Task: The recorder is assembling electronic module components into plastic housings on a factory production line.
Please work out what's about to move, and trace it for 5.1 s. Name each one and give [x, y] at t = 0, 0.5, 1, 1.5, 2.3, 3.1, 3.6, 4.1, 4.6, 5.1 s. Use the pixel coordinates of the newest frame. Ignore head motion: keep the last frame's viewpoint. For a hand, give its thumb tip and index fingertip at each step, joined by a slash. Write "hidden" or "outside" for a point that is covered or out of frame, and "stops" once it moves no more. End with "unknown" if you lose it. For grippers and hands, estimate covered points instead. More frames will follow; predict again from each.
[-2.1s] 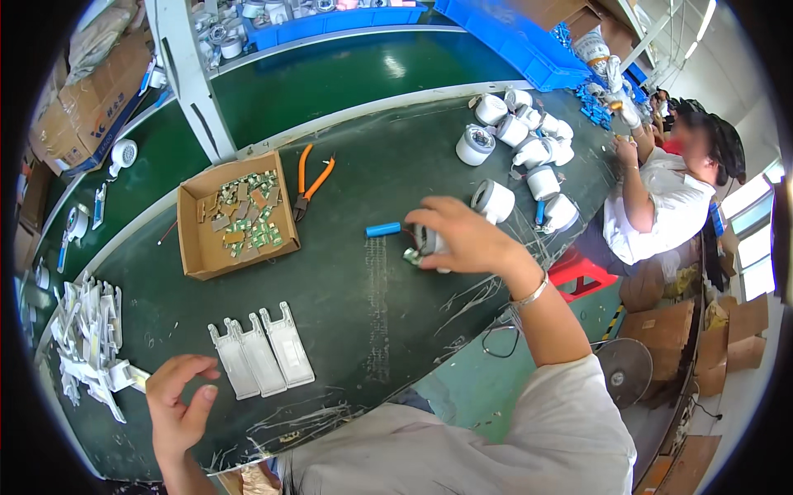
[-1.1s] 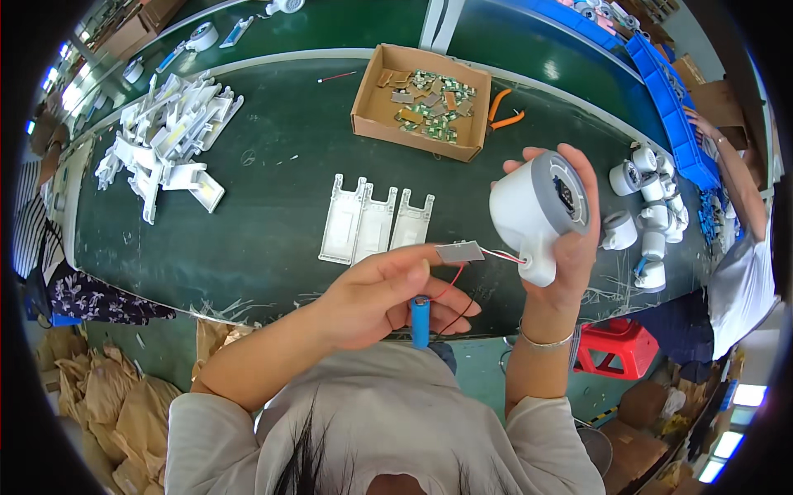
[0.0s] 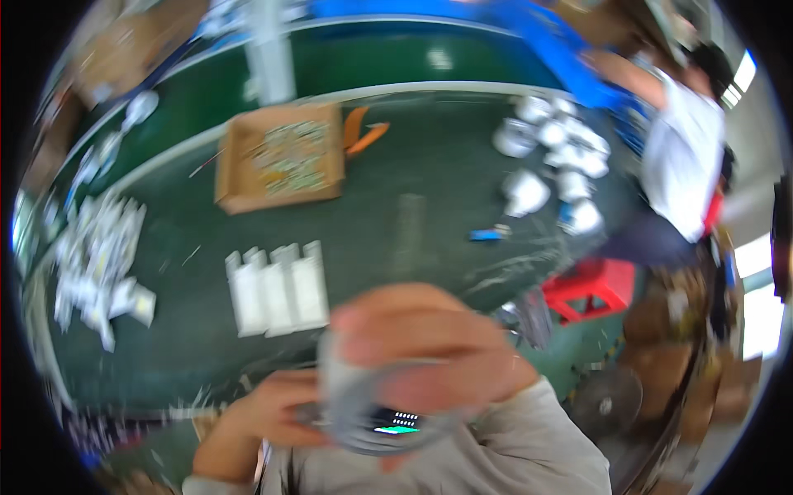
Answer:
white fan head with wired blue battery: [382, 396] [260, 308] [251, 194] [204, 93] [145, 93] stops
white fan head with wired blue battery: [525, 193] [525, 193] [525, 193] [525, 193] [503, 191] [401, 273] [412, 406] [314, 177] [210, 121] [170, 109]
white plastic handle shell: [247, 295] [247, 295] [264, 290] [155, 163] [142, 134] stops
white plastic handle shell: [278, 292] [278, 292] [278, 292] [278, 292] [278, 292] [278, 292] [278, 292] [288, 292] [161, 212] [145, 133]
left hand: [345, 434]/[355, 388] [309, 404]/[305, 387] [270, 281]/[257, 282] [155, 139]/[148, 140] [272, 230]/[277, 185] [359, 377]/[364, 353] [375, 420]/[379, 388] [293, 276]/[283, 280] [164, 207]/[159, 207] [149, 134]/[150, 117]
right hand: [389, 454]/[372, 391] [336, 338]/[353, 189] [278, 213]/[272, 143] [189, 95]/[217, 71] [483, 210]/[502, 169] [382, 354]/[402, 210] [425, 488]/[551, 439] [309, 212]/[331, 129] [197, 154]/[218, 98] [232, 113]/[230, 84]

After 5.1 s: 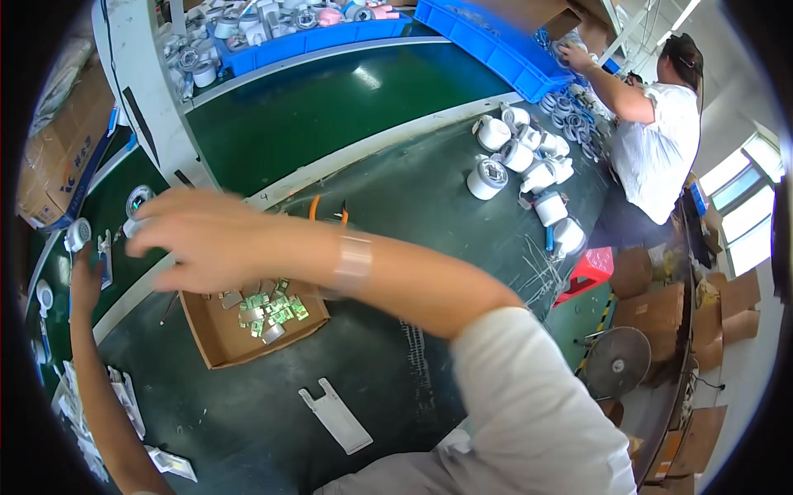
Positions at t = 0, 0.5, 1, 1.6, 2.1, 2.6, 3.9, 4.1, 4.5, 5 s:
white fan head with wired blue battery: [487, 178] [458, 225] [518, 445] [512, 482] [490, 480] outside [424, 396] [408, 370] [384, 374] [133, 237]
white plastic handle shell: [336, 417] [336, 417] [336, 417] [336, 417] [336, 417] [336, 417] [336, 417] [336, 417] [333, 410] [112, 306]
left hand: [94, 266]/[88, 246] [168, 385]/[144, 342] [398, 481]/[394, 448] [365, 488]/[351, 477] [403, 481]/[390, 474] outside/[393, 471] [316, 416]/[305, 406] [330, 401]/[316, 396] [333, 405]/[324, 406] [105, 283]/[101, 278]
right hand: [172, 269]/[155, 231] [452, 236]/[453, 197] [507, 464]/[440, 420] [485, 493]/[433, 464] outside/[476, 450] outside/[500, 486] [423, 393]/[384, 320] [418, 370]/[381, 299] [408, 378]/[366, 307] [146, 244]/[132, 195]

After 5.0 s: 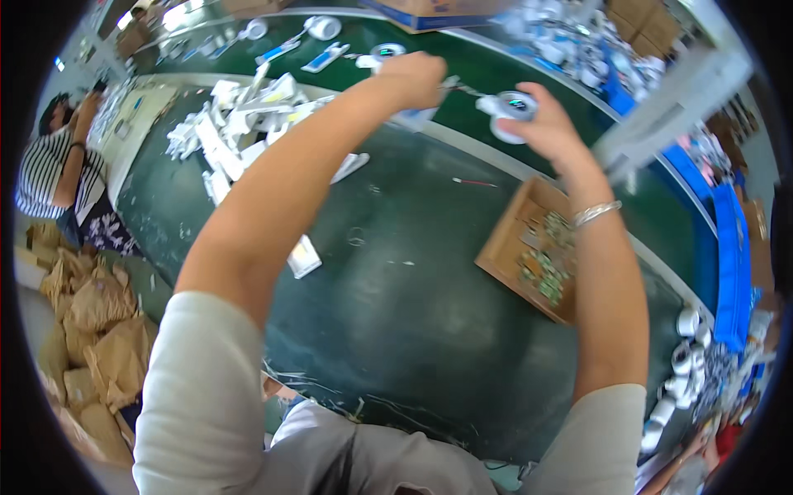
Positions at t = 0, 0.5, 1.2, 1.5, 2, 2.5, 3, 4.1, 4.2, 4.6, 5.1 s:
white fan head with wired blue battery: [513, 115] [453, 111] stops
white plastic handle shell: [419, 114] [384, 73] stops
white plastic handle shell with yellow tape: [301, 255] [301, 255] [449, 328] [460, 341] [460, 341] [452, 341] [451, 346] [468, 340] [464, 348] stops
white plastic handle shell with yellow tape: [279, 216] [279, 216] [407, 325] [418, 336] [418, 336] [418, 336] [421, 344] [433, 337] [452, 323] [431, 343] [431, 343]
white plastic handle shell with yellow tape: hidden hidden hidden hidden [218, 234] [371, 342] hidden hidden hidden [394, 324] [418, 342]
left hand: [427, 96]/[423, 88] [276, 199]/[293, 171] [405, 314]/[411, 293] [292, 244]/[287, 223] [220, 246]/[218, 230] [364, 318]/[389, 314] [409, 382]/[457, 314] [408, 364]/[449, 300] [402, 361]/[444, 300] [383, 355]/[423, 288] [397, 368]/[401, 371]
right hand: [500, 126]/[518, 90] [351, 260]/[337, 242] [439, 379]/[431, 367] [464, 395]/[466, 382] [474, 390]/[478, 379] [454, 386]/[461, 375] [460, 371]/[455, 363] [434, 363]/[431, 355] [419, 361]/[420, 354] [443, 312]/[444, 310] [437, 352]/[419, 361]

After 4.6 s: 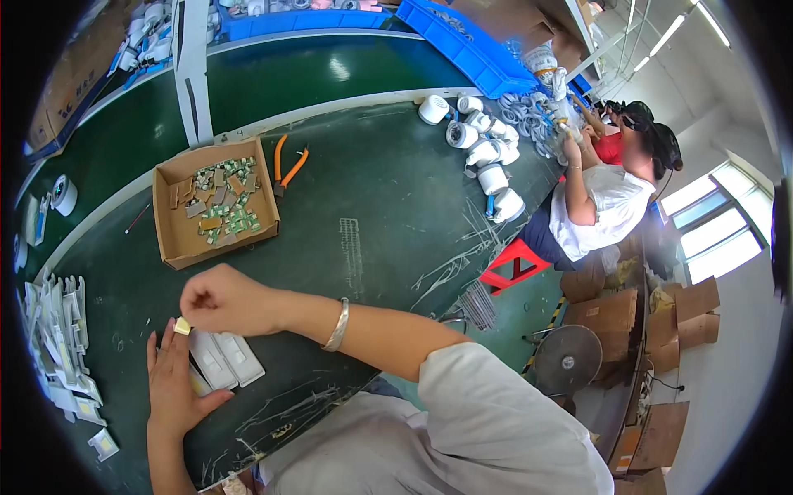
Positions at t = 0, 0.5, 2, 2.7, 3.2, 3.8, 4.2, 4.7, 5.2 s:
white plastic handle shell with yellow tape: [193, 374] [185, 372] [187, 361] [186, 351] stops
white plastic handle shell with yellow tape: [103, 443] [103, 443] [103, 443] [103, 443] [163, 430] [175, 376] [170, 381] [143, 391] [143, 391]
white plastic handle shell with yellow tape: hidden hidden hidden hidden hidden hidden hidden [62, 348] [133, 377]
left hand: [227, 398]/[181, 329] [210, 402]/[206, 402] [209, 378]/[159, 318] [115, 411]/[83, 397] [193, 446]/[141, 414] [196, 394]/[161, 325] [192, 394]/[159, 326] [74, 353]/[54, 348] [160, 390]/[128, 385]
right hand: [193, 330]/[194, 328] [204, 364]/[207, 382] [190, 319]/[195, 322] [224, 282]/[225, 294] [211, 302]/[227, 349] [197, 358]/[193, 361] [185, 360]/[180, 361] [204, 288]/[202, 300] [183, 326]/[185, 337]

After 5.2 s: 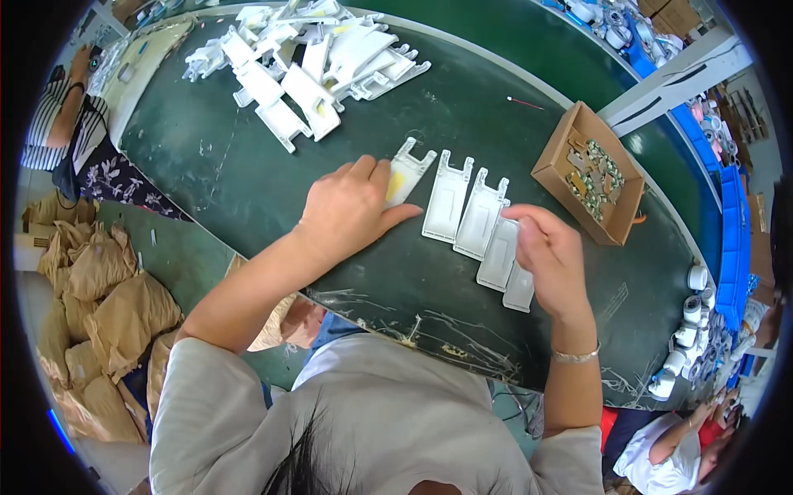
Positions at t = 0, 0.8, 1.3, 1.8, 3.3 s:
white plastic handle shell with yellow tape: [404, 176] [397, 201] [431, 191] stops
white plastic handle shell with yellow tape: [283, 123] [283, 123] hidden hidden [371, 153]
left hand: [406, 211]/[382, 171] [392, 236]/[422, 161] [313, 116]/[326, 78] [254, 116]/[267, 90] [340, 212]/[361, 138]
right hand: [524, 221]/[504, 224] [428, 189]/[425, 185] [557, 205]/[538, 200] [504, 248]/[487, 257] [366, 203]/[374, 202]

